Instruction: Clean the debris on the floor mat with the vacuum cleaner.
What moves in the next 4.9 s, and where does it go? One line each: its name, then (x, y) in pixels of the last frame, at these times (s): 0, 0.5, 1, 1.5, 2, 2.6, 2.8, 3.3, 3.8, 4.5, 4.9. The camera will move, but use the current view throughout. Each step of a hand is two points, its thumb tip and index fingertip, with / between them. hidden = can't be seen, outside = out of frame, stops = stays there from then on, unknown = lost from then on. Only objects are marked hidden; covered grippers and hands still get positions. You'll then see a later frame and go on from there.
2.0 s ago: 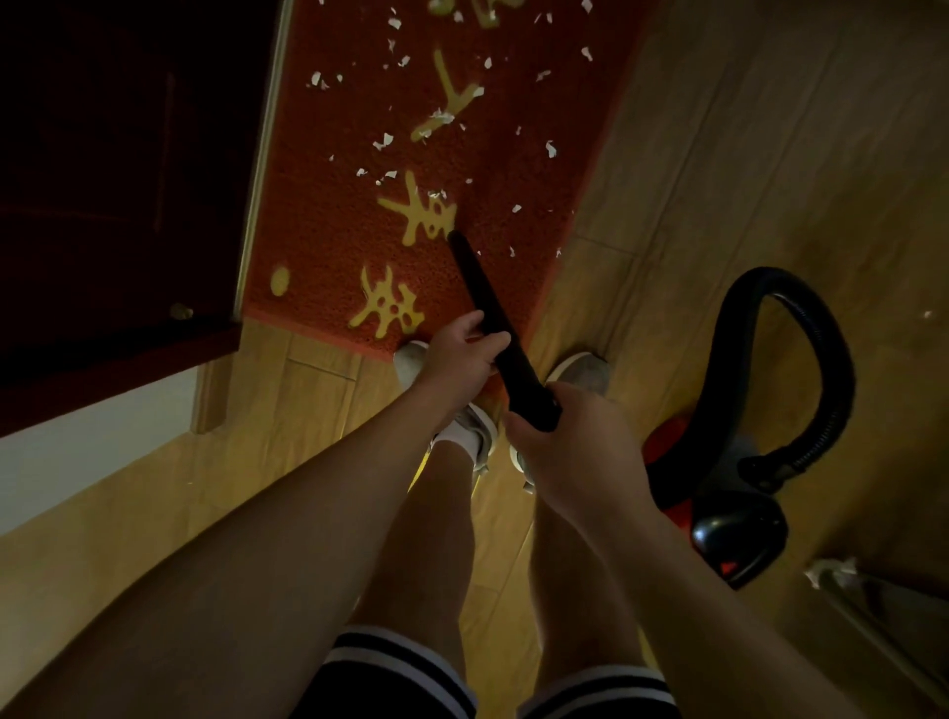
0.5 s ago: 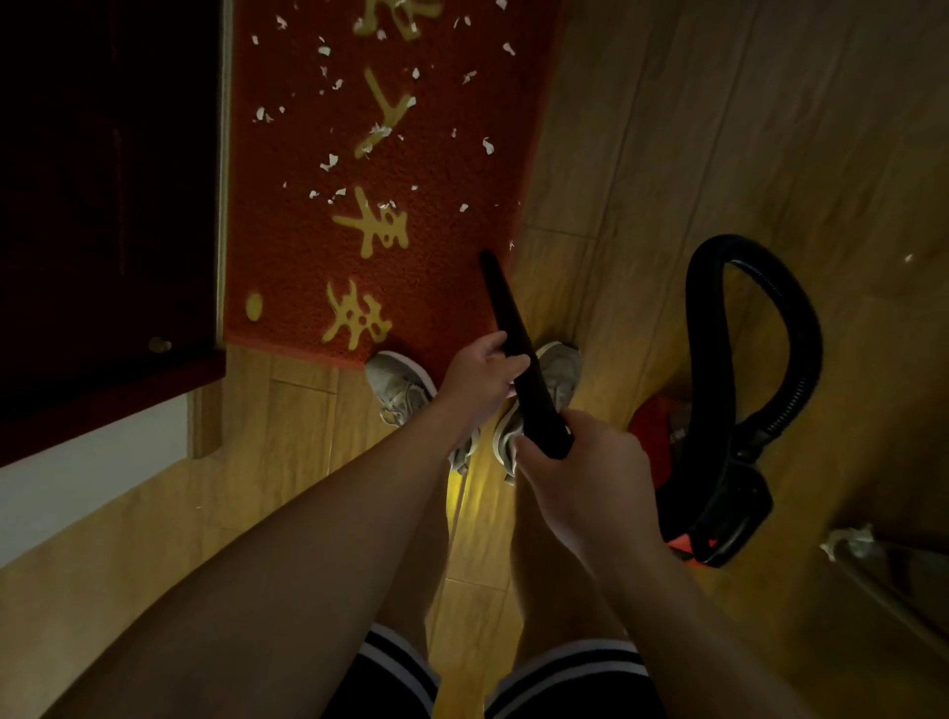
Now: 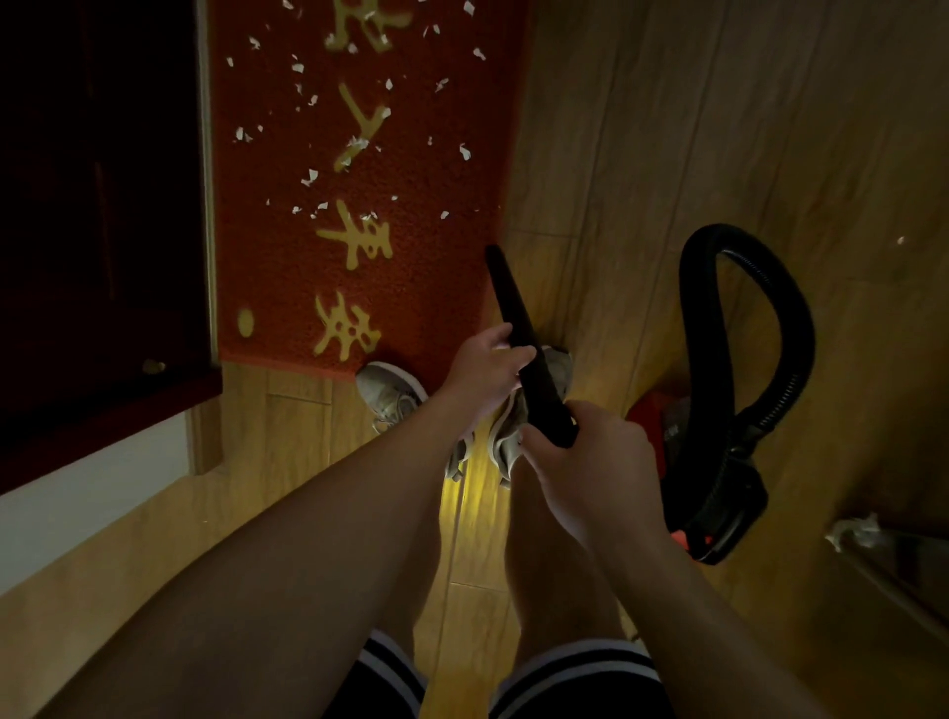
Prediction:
black vacuum wand with hose: (528, 348) (539, 315) (527, 288) (501, 285) (467, 268) (394, 261) (365, 267) (327, 263) (311, 238) (299, 212) (303, 197)
left hand: (529, 352)/(511, 328) (538, 320)/(519, 297) (534, 294)/(516, 279) (504, 292)/(485, 274) (475, 273)/(448, 260) (407, 267)/(389, 256) (379, 275)/(366, 265) (348, 271)/(338, 262) (335, 246)/(329, 236) (323, 218)/(324, 215) (326, 205)/(323, 204)
right hand: (526, 423)/(539, 443) (536, 383)/(548, 405) (526, 356)/(533, 367) (507, 348)/(517, 366) (476, 328)/(492, 345) (397, 318)/(417, 337) (363, 327)/(377, 342) (321, 320)/(335, 335) (295, 291)/(311, 304) (274, 257)/(291, 261) (282, 247)/(304, 243)

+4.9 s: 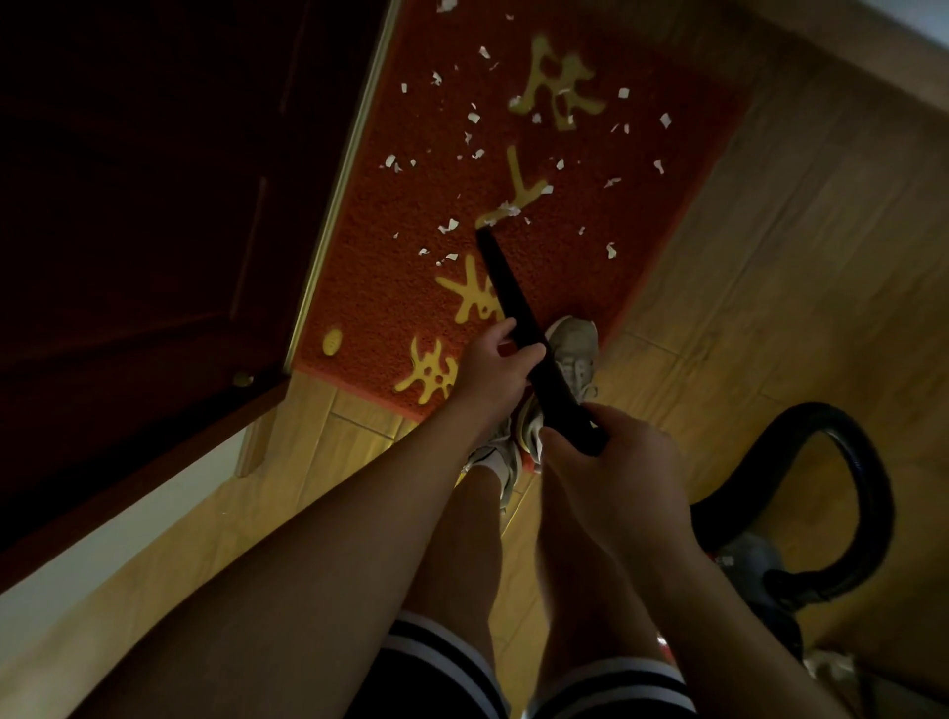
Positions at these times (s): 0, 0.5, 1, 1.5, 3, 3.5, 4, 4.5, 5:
black vacuum wand with hose: (535, 342) (531, 320) (524, 296) (520, 308) (444, 323) (427, 324) (471, 357) (559, 387) (639, 399)
left hand: (541, 343)/(515, 318) (536, 322)/(509, 300) (537, 292)/(503, 280) (534, 309)/(501, 296) (463, 323)/(443, 311) (445, 324)/(432, 309) (478, 357)/(466, 335) (558, 382)/(533, 355) (628, 395)/(596, 363)
right hand: (545, 429)/(557, 420) (550, 399)/(559, 396) (548, 373)/(555, 379) (548, 381)/(559, 392) (460, 397)/(488, 424) (439, 391)/(464, 420) (482, 431)/(502, 454) (579, 468)/(591, 493) (664, 483)/(666, 508)

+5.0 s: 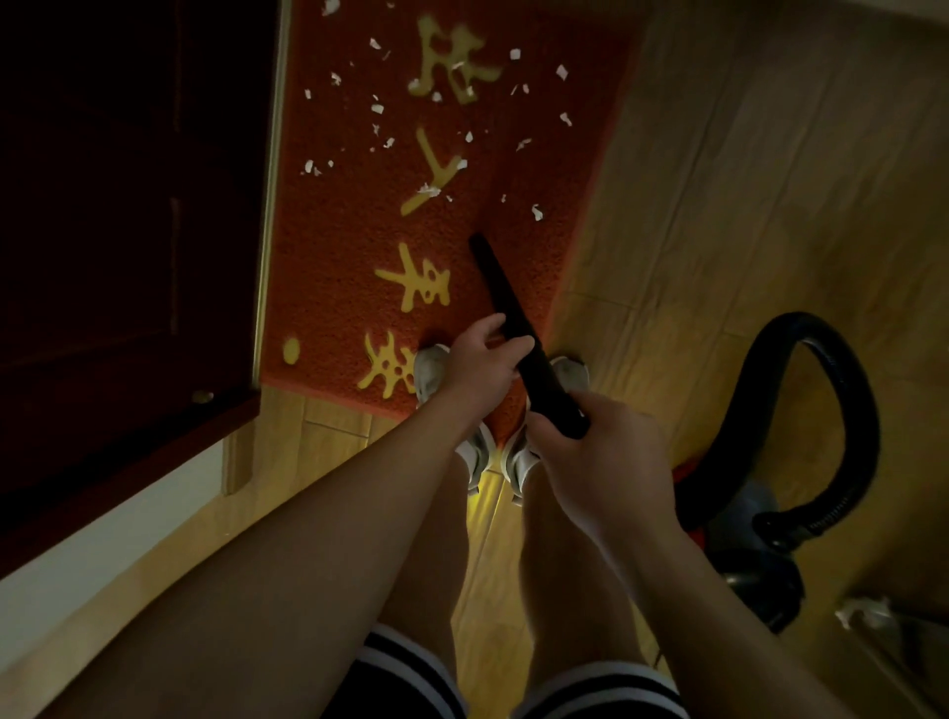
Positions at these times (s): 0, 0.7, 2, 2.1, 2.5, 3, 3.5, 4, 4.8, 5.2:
black vacuum wand with hose: (523, 336) (597, 326) (492, 282) (489, 281) (483, 259) (477, 250) (452, 268) (405, 235) (360, 186) (362, 165)
left hand: (527, 338)/(502, 315) (592, 328)/(567, 301) (496, 289)/(475, 267) (494, 288)/(473, 266) (491, 267)/(471, 245) (486, 259)/(467, 239) (463, 277)/(446, 259) (420, 249)/(410, 233) (379, 202)/(370, 191) (382, 178)/(371, 174)
right hand: (534, 409)/(539, 434) (608, 407)/(617, 433) (499, 352)/(508, 378) (494, 351)/(505, 379) (485, 331)/(491, 347) (477, 321)/(483, 334) (450, 333)/(463, 349) (394, 300)/(410, 317) (347, 248)/(362, 248) (356, 222)/(372, 228)

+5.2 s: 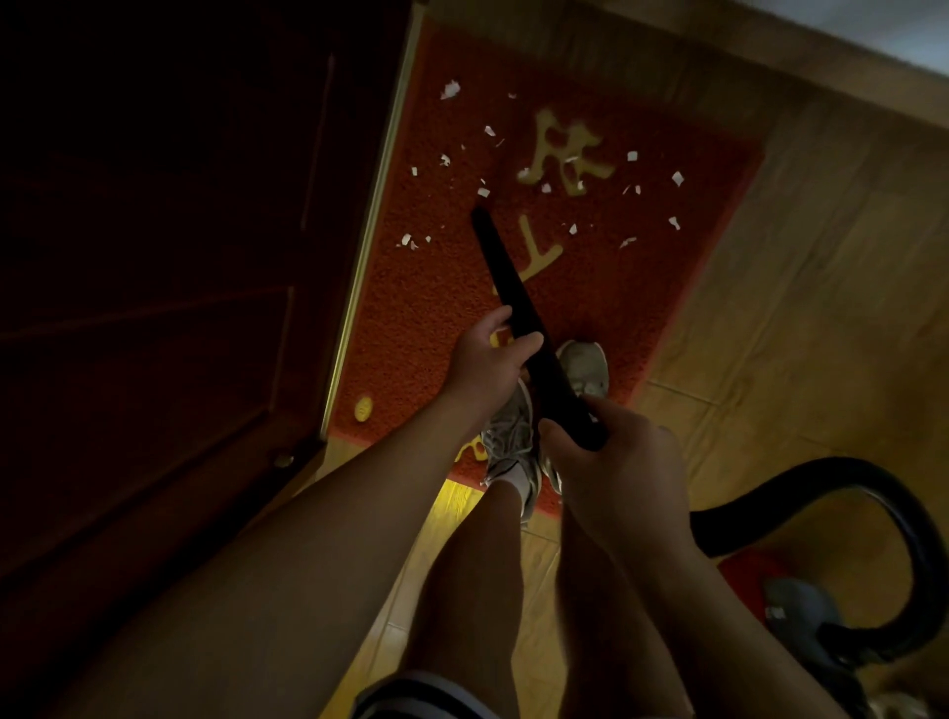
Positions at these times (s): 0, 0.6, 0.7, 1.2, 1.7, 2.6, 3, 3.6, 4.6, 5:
black vacuum wand with hose: (531, 329) (490, 338) (484, 340) (454, 348) (436, 348) (461, 350) (515, 356) (610, 372) (720, 399) (760, 393)
left hand: (540, 333)/(513, 308) (496, 343)/(477, 322) (490, 345)/(473, 324) (464, 351)/(460, 332) (449, 352)/(448, 335) (469, 350)/(456, 326) (518, 356)/(500, 329) (605, 373)/(577, 337) (705, 398)/(671, 362) (746, 388)/(705, 348)
right hand: (548, 419)/(555, 417) (509, 418)/(522, 424) (501, 422)/(514, 434) (475, 430)/(501, 464) (452, 432)/(477, 456) (473, 436)/(480, 445) (522, 448)/(528, 445) (621, 467)/(623, 471) (744, 495)/(740, 493) (783, 485)/(778, 489)

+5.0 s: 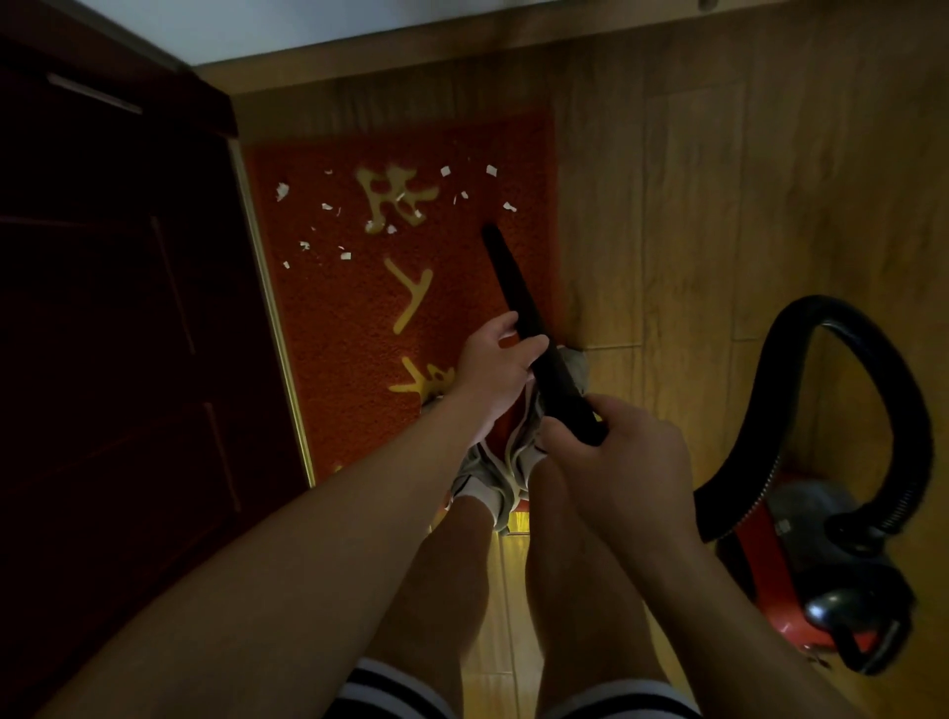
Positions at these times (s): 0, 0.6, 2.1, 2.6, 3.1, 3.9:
black vacuum wand with hose: (535, 336) (566, 284) (504, 265) (507, 236) (506, 220) (490, 244)
left hand: (540, 335)/(512, 313) (568, 290)/(537, 272) (511, 274)/(490, 264) (514, 244)/(493, 234) (511, 232)/(490, 223) (495, 257)/(477, 242)
right hand: (544, 414)/(560, 416) (584, 361)/(587, 362) (519, 331)/(536, 340) (521, 303)/(540, 315) (518, 287)/(537, 302) (500, 313)/(520, 323)

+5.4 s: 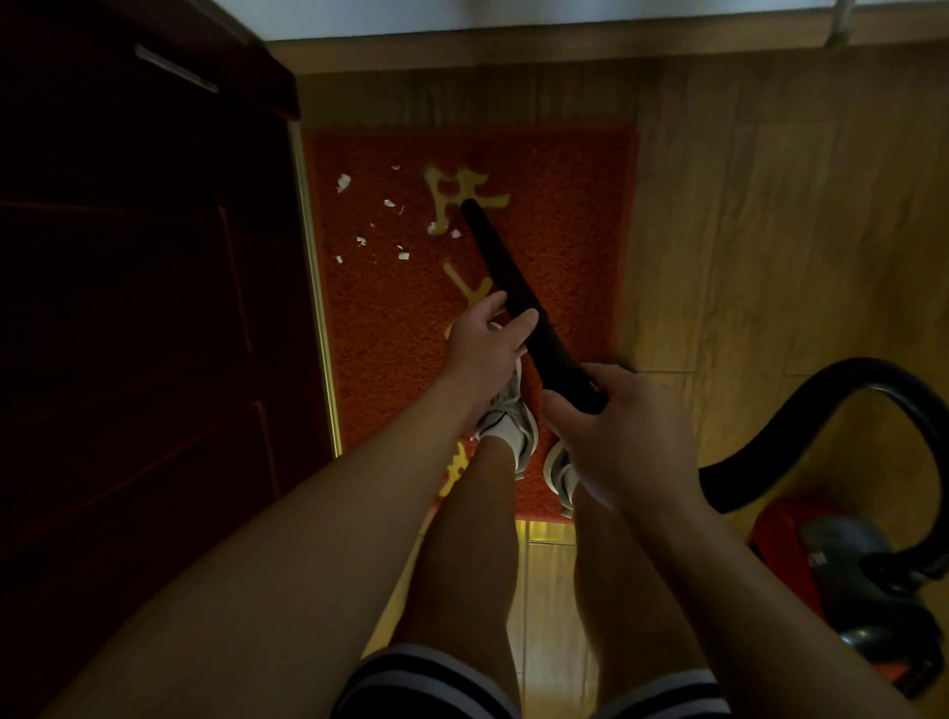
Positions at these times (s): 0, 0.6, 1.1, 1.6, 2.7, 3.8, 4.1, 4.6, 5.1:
black vacuum wand with hose: (526, 310) (527, 305) (518, 332) (488, 323) (467, 320) (418, 345) (402, 345) (379, 350) (363, 336)
left hand: (531, 318)/(507, 298) (531, 314)/(505, 292) (520, 337)/(495, 318) (493, 331)/(477, 312) (480, 321)/(459, 306) (433, 346)/(425, 333) (418, 348)/(413, 335) (395, 355)/(392, 343) (378, 340)/(374, 325)
right hand: (548, 388)/(564, 394) (544, 385)/(557, 396) (536, 407)/(552, 418) (504, 394)/(520, 405) (479, 394)/(493, 402) (439, 416)/(451, 425) (424, 416)/(442, 433) (398, 416)/(416, 430) (383, 400)/(403, 414)

